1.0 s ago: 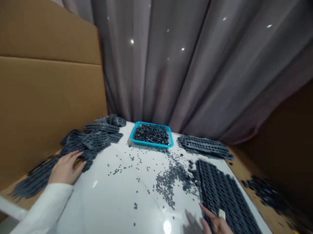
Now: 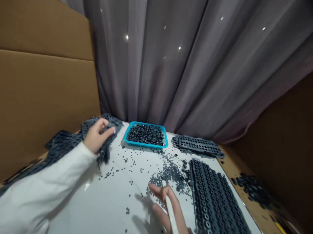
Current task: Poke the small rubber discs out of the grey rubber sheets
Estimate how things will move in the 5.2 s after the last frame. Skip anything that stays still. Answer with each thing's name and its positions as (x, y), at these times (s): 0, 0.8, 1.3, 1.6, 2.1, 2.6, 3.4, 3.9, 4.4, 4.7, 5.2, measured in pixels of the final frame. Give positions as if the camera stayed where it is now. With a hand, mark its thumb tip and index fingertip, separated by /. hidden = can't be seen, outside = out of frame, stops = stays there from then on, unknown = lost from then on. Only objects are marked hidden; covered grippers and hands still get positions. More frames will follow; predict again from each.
white-handled poking tool: (171, 212) (142, 228) outside (159, 190) (163, 193) (166, 193) (204, 167) (192, 167) (186, 170) stops
narrow grey rubber sheet: (104, 142) (122, 193) (136, 205) (147, 191) (147, 187) stops
left hand: (115, 130)/(108, 130) (130, 219)/(126, 218) (125, 213)/(125, 207) (142, 177)/(146, 166) (146, 145)/(148, 140) (160, 126)/(160, 124) (164, 148)/(162, 142) (160, 147)/(160, 140) stops
right hand: (156, 202)/(163, 201) (135, 216)/(135, 224) (153, 218)/(167, 222) (157, 180)/(162, 178) (161, 179)/(166, 182) (162, 180)/(167, 186) (180, 146)/(179, 141) (168, 154)/(169, 152) (168, 156)/(168, 154) stops

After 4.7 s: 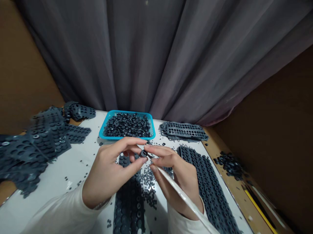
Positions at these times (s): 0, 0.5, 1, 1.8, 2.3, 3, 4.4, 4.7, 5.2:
white-handled poking tool: (181, 193) (184, 194) (193, 197) (187, 196) (200, 191) (215, 196) outside outside outside
left hand: (143, 156)/(145, 143) (143, 155)/(144, 144) (143, 152)/(143, 150) (141, 153)/(142, 153) (143, 137)/(143, 135) (126, 130)/(116, 121) outside outside outside
right hand: (153, 167)/(153, 170) (154, 168)/(154, 170) (156, 168)/(156, 168) (154, 168)/(154, 169) (169, 161)/(169, 161) (174, 156)/(175, 155) (149, 228)/(149, 229) outside outside

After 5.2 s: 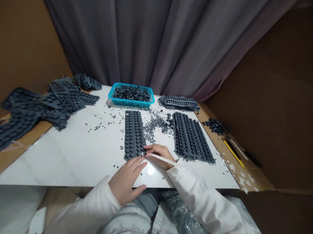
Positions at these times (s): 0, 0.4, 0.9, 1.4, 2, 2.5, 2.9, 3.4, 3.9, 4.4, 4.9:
white-handled poking tool: (165, 160) (161, 160) (166, 155) (165, 155) (165, 142) (163, 136) (158, 130) (156, 141) (157, 132) (154, 135) (155, 130)
left hand: (142, 184)/(148, 165) (142, 184)/(147, 166) (142, 184)/(148, 166) (142, 184)/(148, 166) (141, 182)/(148, 166) (141, 170)/(146, 161) (131, 159)/(137, 162) (132, 177)/(141, 173) (133, 175)/(139, 170) stops
right hand: (147, 156)/(146, 155) (147, 154)/(145, 155) (147, 150)/(147, 151) (147, 150)/(146, 151) (153, 135)/(153, 136) (147, 132)/(147, 132) (143, 126)/(143, 126) (143, 137)/(142, 136) (147, 125)/(145, 125) (142, 129)/(141, 130) (142, 126)/(141, 126)

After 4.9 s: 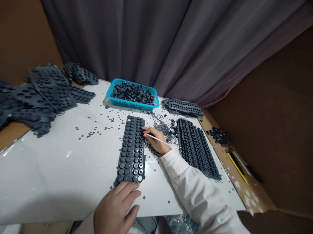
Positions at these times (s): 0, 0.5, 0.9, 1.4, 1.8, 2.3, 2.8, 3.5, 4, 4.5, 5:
white-handled poking tool: (160, 140) (161, 136) (159, 141) (157, 139) (162, 139) (159, 136) (162, 134) (161, 132) (161, 134) (161, 132) (160, 135)
right hand: (145, 134)/(145, 134) (150, 127)/(148, 127) (145, 135)/(143, 135) (146, 131)/(143, 131) (147, 134)/(146, 133) (147, 128)/(145, 128) (147, 130)/(147, 130) (151, 124)/(149, 123) (146, 130)/(146, 131) (151, 123)/(148, 124) (146, 128)/(145, 129)

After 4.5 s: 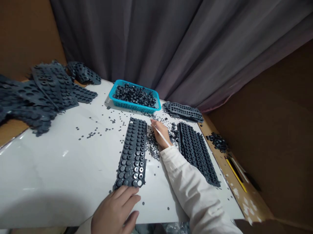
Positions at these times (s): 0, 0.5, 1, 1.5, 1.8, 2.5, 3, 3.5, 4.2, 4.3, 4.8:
white-handled poking tool: (161, 135) (161, 138) (164, 130) (161, 132) (164, 128) (164, 129) (166, 129) (168, 207) outside (162, 233) (166, 210)
left hand: (133, 205)/(141, 201) (133, 204)/(140, 202) (133, 204)/(142, 201) (133, 204)/(141, 200) (132, 204)/(140, 200) (132, 205)/(141, 201) (133, 205)/(141, 201) (129, 211)/(139, 203) stops
right hand: (152, 126)/(149, 126) (147, 131)/(146, 131) (150, 126)/(150, 126) (148, 126)/(148, 128) (153, 121)/(151, 122) (150, 125)/(150, 127) (158, 119)/(156, 119) (143, 193)/(140, 192) (139, 199)/(137, 197) (142, 193)/(139, 192) (141, 192)/(139, 190)

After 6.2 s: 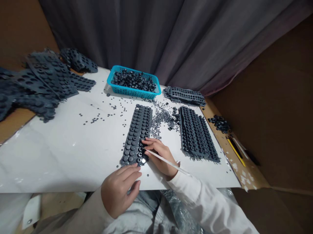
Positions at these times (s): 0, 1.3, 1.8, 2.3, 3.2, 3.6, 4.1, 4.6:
white-handled poking tool: (168, 162) (166, 150) (163, 153) (165, 144) (164, 148) (169, 140) (162, 142) (166, 134)
right hand: (147, 152)/(145, 151) (151, 137)/(148, 137) (146, 141)/(145, 141) (148, 137)/(147, 137) (147, 137)/(145, 138) (150, 130)/(149, 130) (151, 127)/(148, 127) (149, 129)/(148, 128)

